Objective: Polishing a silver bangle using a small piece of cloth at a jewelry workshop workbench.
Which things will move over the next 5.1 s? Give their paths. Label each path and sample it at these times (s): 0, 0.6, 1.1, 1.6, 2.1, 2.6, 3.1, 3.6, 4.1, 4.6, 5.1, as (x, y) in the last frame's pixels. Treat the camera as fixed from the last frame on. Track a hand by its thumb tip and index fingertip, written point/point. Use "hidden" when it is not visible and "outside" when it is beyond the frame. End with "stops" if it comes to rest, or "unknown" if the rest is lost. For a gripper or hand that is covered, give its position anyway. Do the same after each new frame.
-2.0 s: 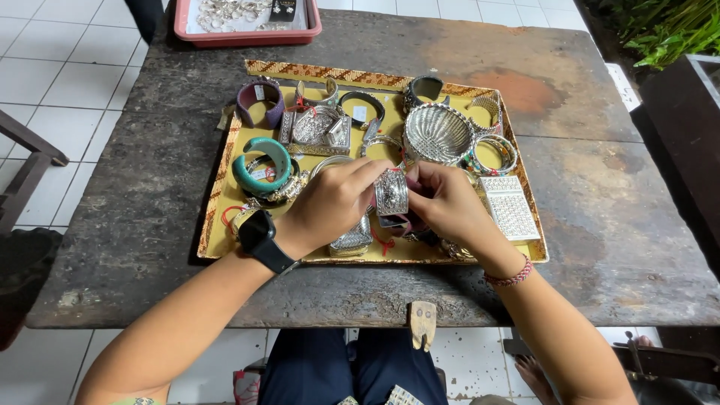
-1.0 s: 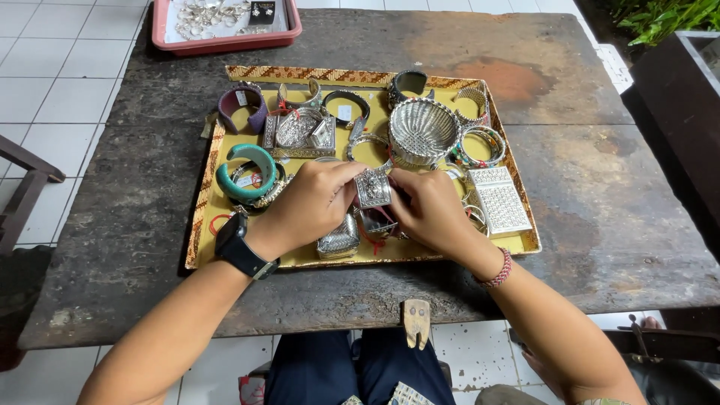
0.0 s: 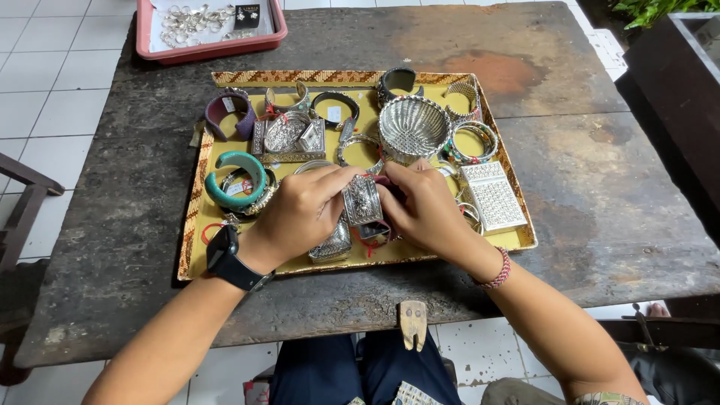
wide engraved silver bangle: (361, 201) (361, 205) (370, 221) (366, 214) (368, 208) (366, 199) (371, 213) (375, 210) (376, 201) (363, 190) (375, 202)
maroon polishing cloth: (376, 230) (380, 225) (382, 245) (389, 244) (386, 248) (386, 247) (398, 244) (396, 250) (399, 231) (381, 214) (383, 230)
left hand: (339, 180)/(371, 166) (346, 178)/(365, 169) (359, 193)/(369, 190) (349, 186)/(370, 182) (343, 182)/(371, 173) (341, 187)/(368, 174) (349, 189)/(379, 174) (348, 191)/(375, 174) (343, 185)/(372, 173) (337, 179)/(365, 170) (347, 187)/(374, 175)
right hand: (375, 187)/(389, 199) (370, 225)/(353, 203) (352, 216)/(363, 229) (362, 200)/(370, 217) (377, 205)/(381, 214) (372, 197)/(387, 211) (356, 218)/(365, 210) (367, 205)/(371, 213) (390, 208)/(406, 219) (365, 203)/(363, 205) (374, 211)/(384, 204)

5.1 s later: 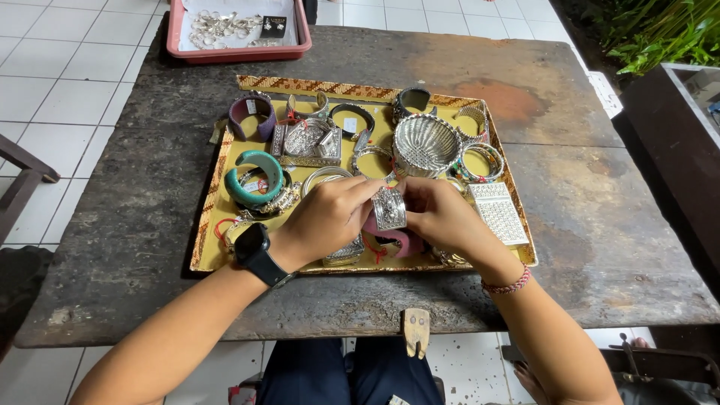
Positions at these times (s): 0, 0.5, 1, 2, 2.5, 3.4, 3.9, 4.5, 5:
maroon polishing cloth: (394, 237) (404, 239) (376, 241) (394, 244) (387, 240) stops
left hand: (367, 192)/(392, 183) (366, 187)/(392, 176) (377, 189)/(391, 187) (369, 189)/(395, 182) (364, 192)/(392, 181) (361, 196)/(392, 185) (363, 194)/(396, 184) (383, 196)/(389, 188) (371, 189)/(389, 185)
right hand: (386, 219)/(396, 213) (386, 216)/(386, 205) (377, 240)/(360, 207) (386, 212)/(394, 217) (391, 210)/(404, 219) (391, 214)/(403, 222) (376, 219)/(392, 220) (393, 222)/(387, 205) (402, 215)/(396, 219)

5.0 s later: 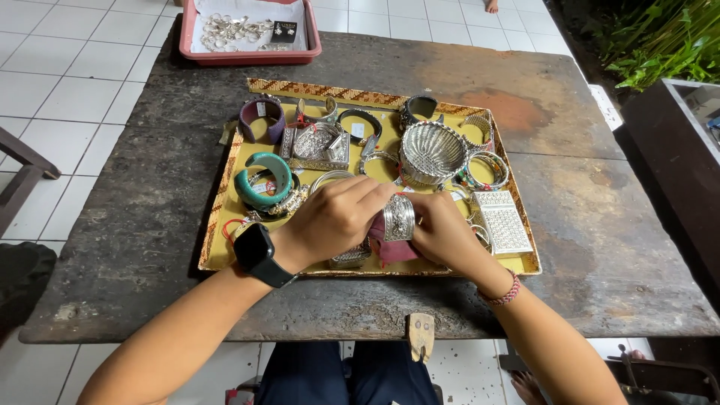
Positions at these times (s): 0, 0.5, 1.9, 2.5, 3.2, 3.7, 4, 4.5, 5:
wide engraved silver bangle: (398, 218) (396, 207) (397, 211) (393, 204) (397, 202) (396, 193) (395, 200) (398, 195) (386, 166)
maroon polishing cloth: (393, 246) (393, 236) (400, 241) (406, 232) (424, 194) (422, 196) (419, 201) (425, 193) (441, 191)
left hand: (379, 193)/(397, 190) (374, 198)/(392, 197) (379, 193)/(399, 187) (373, 190)/(398, 185) (377, 188)/(409, 162) (386, 184)/(396, 188) (398, 191)/(405, 195) (390, 190)/(398, 191) (383, 180)/(383, 182)
right hand: (406, 220)/(401, 224) (419, 209)/(422, 220) (397, 202)/(401, 204) (405, 203)/(405, 197) (418, 181)/(413, 178) (442, 181)/(416, 174) (441, 185)/(411, 181) (441, 169)/(422, 169) (452, 172)/(444, 157)

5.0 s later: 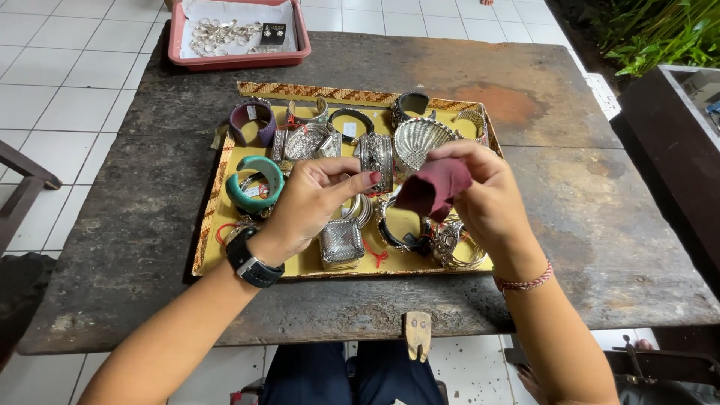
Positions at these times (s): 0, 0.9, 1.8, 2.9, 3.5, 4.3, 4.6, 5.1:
wide engraved silver bangle: (376, 164) (391, 167) (385, 160) (384, 167) (385, 169) (385, 168) (386, 169) (390, 171)
maroon polishing cloth: (432, 188) (405, 191) (396, 181) (416, 185) (421, 183) (420, 189) (421, 193) (426, 196)
left hand: (373, 179)/(373, 181) (390, 201)/(398, 202) (371, 192)/(380, 190) (383, 200)/(387, 197) (386, 204)/(388, 204) (383, 204)/(391, 201) (386, 207)/(391, 208) (383, 209)/(387, 207)
right hand: (442, 168)/(434, 153) (399, 183)/(401, 145) (395, 174)/(394, 141) (420, 167)/(407, 151) (423, 167)/(413, 166) (426, 165)/(417, 165) (431, 171)/(419, 170) (434, 174)/(417, 170)

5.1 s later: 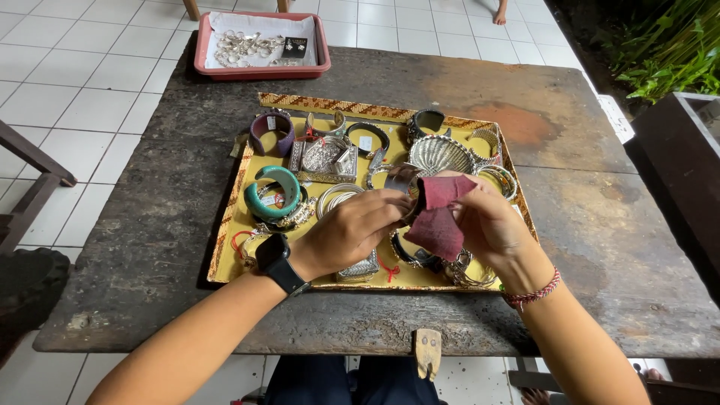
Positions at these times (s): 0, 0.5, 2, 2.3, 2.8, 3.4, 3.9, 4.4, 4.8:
wide engraved silver bangle: (404, 186) (404, 189) (381, 175) (384, 173) (392, 179) (391, 178) (386, 172) (380, 168) (374, 163)
maroon polishing cloth: (439, 213) (435, 215) (407, 199) (409, 200) (414, 211) (399, 212) (376, 213) (377, 218) (474, 184)
left hand: (395, 223)/(399, 222) (396, 231)/(406, 232) (384, 222)/(379, 228) (385, 217)/(383, 223) (386, 223)/(382, 228) (383, 219)/(369, 224) (392, 214)/(369, 217) (381, 214)/(365, 220) (372, 189)/(377, 183)
right hand: (448, 191)/(431, 186) (438, 200)/(428, 204) (419, 191)/(416, 200) (423, 184)/(413, 197) (428, 185)/(419, 201) (423, 194)/(418, 202) (398, 202)/(400, 208) (378, 236)/(375, 229) (453, 170)/(454, 190)

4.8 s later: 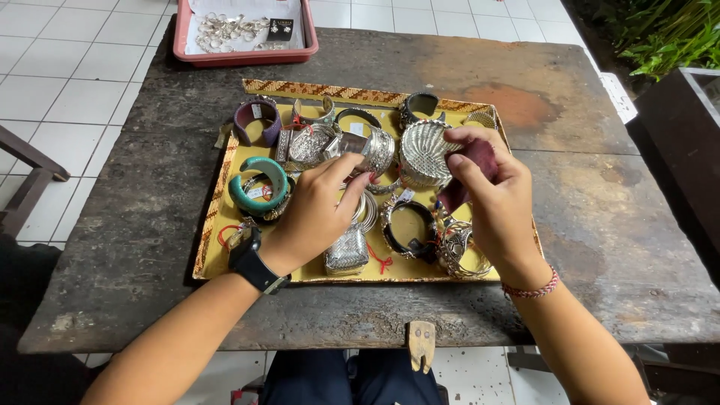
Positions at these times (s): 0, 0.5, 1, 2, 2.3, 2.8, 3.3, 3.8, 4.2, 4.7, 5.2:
wide engraved silver bangle: (367, 150) (384, 179) (383, 210) (378, 168) stops
maroon polishing cloth: (471, 170) (426, 156) (419, 195) (409, 188) (411, 190) (410, 181) (406, 189) (410, 183) (404, 191) stops
left hand: (365, 177)/(370, 171) (381, 192)/(391, 177) (385, 210)/(397, 196) (373, 173)/(378, 180) (390, 187)/(390, 197) (396, 200)/(400, 206) (390, 199)/(399, 201) (368, 178)/(383, 181) (381, 189)/(393, 190) (376, 193)/(388, 193) (375, 188)/(392, 189)
right hand: (449, 156)/(449, 177) (435, 154)/(441, 159) (424, 199)/(408, 206) (403, 191)/(400, 187) (406, 191)/(403, 186) (397, 189)/(392, 183) (394, 190)/(389, 199) (405, 187)/(400, 205) (400, 191)/(397, 202) (406, 191)/(414, 209) (395, 197)/(410, 206)

